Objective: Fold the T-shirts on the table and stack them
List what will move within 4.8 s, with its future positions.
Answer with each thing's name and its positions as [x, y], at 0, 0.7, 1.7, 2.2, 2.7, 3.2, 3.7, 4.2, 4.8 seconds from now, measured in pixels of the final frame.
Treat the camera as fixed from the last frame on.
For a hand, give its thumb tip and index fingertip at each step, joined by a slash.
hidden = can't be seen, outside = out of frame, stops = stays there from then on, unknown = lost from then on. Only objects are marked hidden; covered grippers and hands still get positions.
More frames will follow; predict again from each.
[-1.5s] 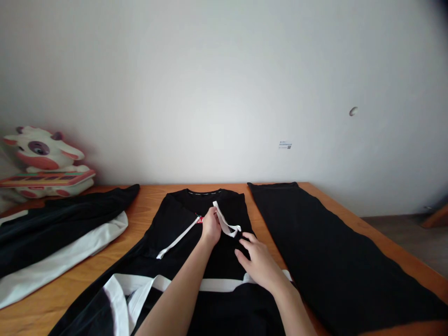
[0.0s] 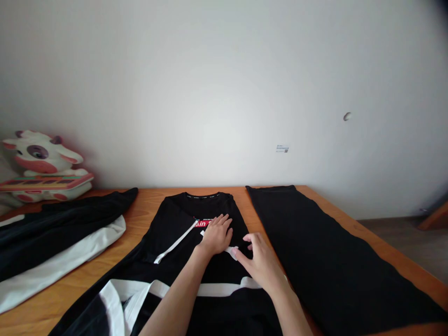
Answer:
black T-shirt with white trim: [217, 268] [213, 270] [201, 266] [203, 270] [212, 271] [202, 267] [208, 269] [217, 271] [196, 268]
left hand: [230, 229]/[233, 220] [235, 205]/[238, 206] [219, 219]/[217, 215] [228, 211]/[229, 207] [235, 208]/[235, 202] [218, 215]/[212, 217] [231, 223]/[231, 217] [234, 215]/[234, 211] [184, 240]/[186, 224]
right hand: [237, 250]/[240, 243] [239, 261]/[235, 247] [239, 255]/[233, 244] [240, 254]/[231, 244] [237, 251]/[231, 247] [241, 253]/[233, 242] [238, 257]/[230, 246] [237, 253]/[230, 250] [234, 252]/[228, 250]

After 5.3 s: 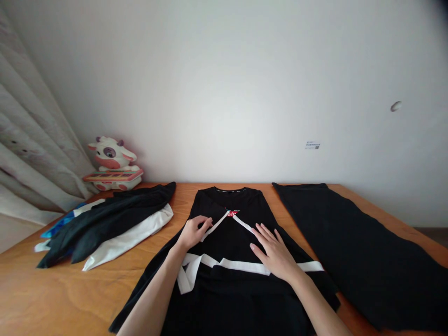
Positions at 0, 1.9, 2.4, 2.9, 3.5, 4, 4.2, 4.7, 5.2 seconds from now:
black T-shirt with white trim: [229, 250] [229, 263] [237, 259] [232, 220] [232, 224] [233, 265] [234, 264] [232, 260] [232, 257]
left hand: [210, 221]/[212, 227] [170, 233]/[161, 241] [155, 240]/[150, 243] [172, 238]/[162, 245] [168, 245]/[165, 241] [178, 245]/[176, 247] [189, 212]/[194, 212] [188, 216]/[190, 213] [192, 207]/[192, 204]
right hand: [252, 245]/[250, 230] [299, 235]/[294, 231] unknown

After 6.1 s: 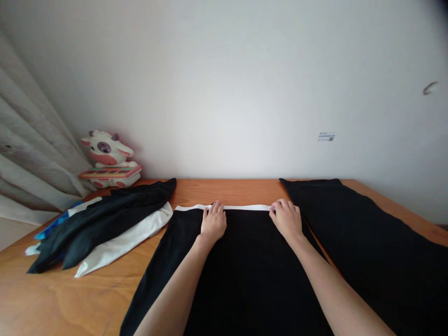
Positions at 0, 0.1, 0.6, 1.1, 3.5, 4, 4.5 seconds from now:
black T-shirt with white trim: [238, 261] [240, 263] [237, 256] [237, 256] [239, 257] [248, 255] [375, 230]
left hand: [222, 213]/[224, 205] [225, 214]/[226, 205] [232, 215]/[228, 206] [200, 200]/[203, 196] [206, 211]/[200, 217] unknown
right hand: [272, 208]/[272, 207] [266, 207]/[265, 206] [241, 212]/[239, 207] [278, 197]/[273, 195] unknown

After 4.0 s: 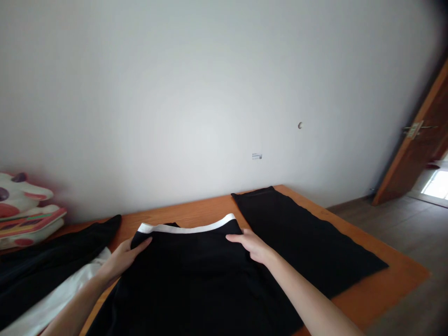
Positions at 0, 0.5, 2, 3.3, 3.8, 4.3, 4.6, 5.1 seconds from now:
black T-shirt with white trim: [196, 280] [255, 230] [276, 227] stops
plain black garment: [42, 271] [42, 271] [42, 271] [42, 271] [42, 271] outside outside [131, 293]
right hand: [227, 237]/[226, 237] [293, 210]/[288, 207] [289, 244]/[293, 234] unknown

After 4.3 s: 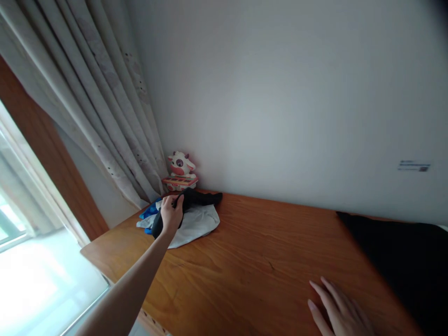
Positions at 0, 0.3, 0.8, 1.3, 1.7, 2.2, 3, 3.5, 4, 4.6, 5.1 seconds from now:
plain black garment: [183, 203] [215, 215] [239, 248] [244, 251] [271, 264] [287, 281] [284, 280] [278, 282] [281, 280] [288, 285] [283, 285]
left hand: [182, 195]/[182, 198] [230, 201]/[228, 203] [279, 316]/[279, 274] [229, 282]/[243, 271] [241, 250]/[250, 243] [256, 260]/[247, 245] [230, 222]/[232, 231] [244, 243]/[233, 254] [249, 255]/[236, 260] [256, 253]/[245, 241] [249, 246]/[252, 245]
right hand: [313, 307]/[309, 287] [313, 301]/[313, 281] [334, 332]/[296, 285] [297, 291]/[295, 262] [320, 294]/[313, 279] [334, 278]/[337, 274] [340, 271]/[333, 268] [320, 272]/[327, 292] [328, 266]/[327, 266] [328, 259]/[325, 273] [322, 272]/[316, 270]

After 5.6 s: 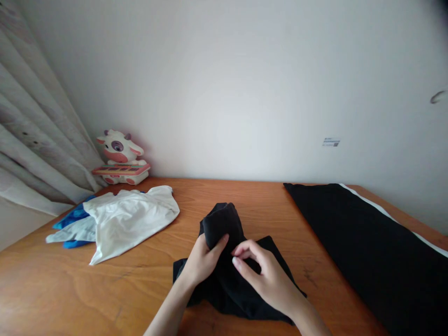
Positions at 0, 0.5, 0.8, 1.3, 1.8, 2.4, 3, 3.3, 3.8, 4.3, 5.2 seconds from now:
plain black garment: [227, 266] [236, 271] [238, 274] [240, 276] [241, 262] [239, 274] [247, 243] [237, 240] [245, 240] [238, 226] [238, 223]
left hand: [228, 236]/[231, 239] [235, 236]/[234, 260] [239, 241]/[234, 234] [239, 251]/[244, 245] [195, 222]/[197, 217] [209, 287]/[213, 241] [193, 227]/[193, 213] [213, 252]/[203, 242] [206, 232]/[208, 227] [205, 251]/[214, 230] [216, 248]/[215, 230]
right hand: [236, 260]/[234, 257] [244, 245]/[240, 251] [248, 242]/[242, 248] [243, 246]/[249, 257] [280, 225]/[273, 229] [271, 303]/[264, 232] [297, 236]/[296, 215] [272, 261]/[275, 251] [283, 240]/[270, 242] [264, 257]/[262, 236] [264, 244]/[266, 232]

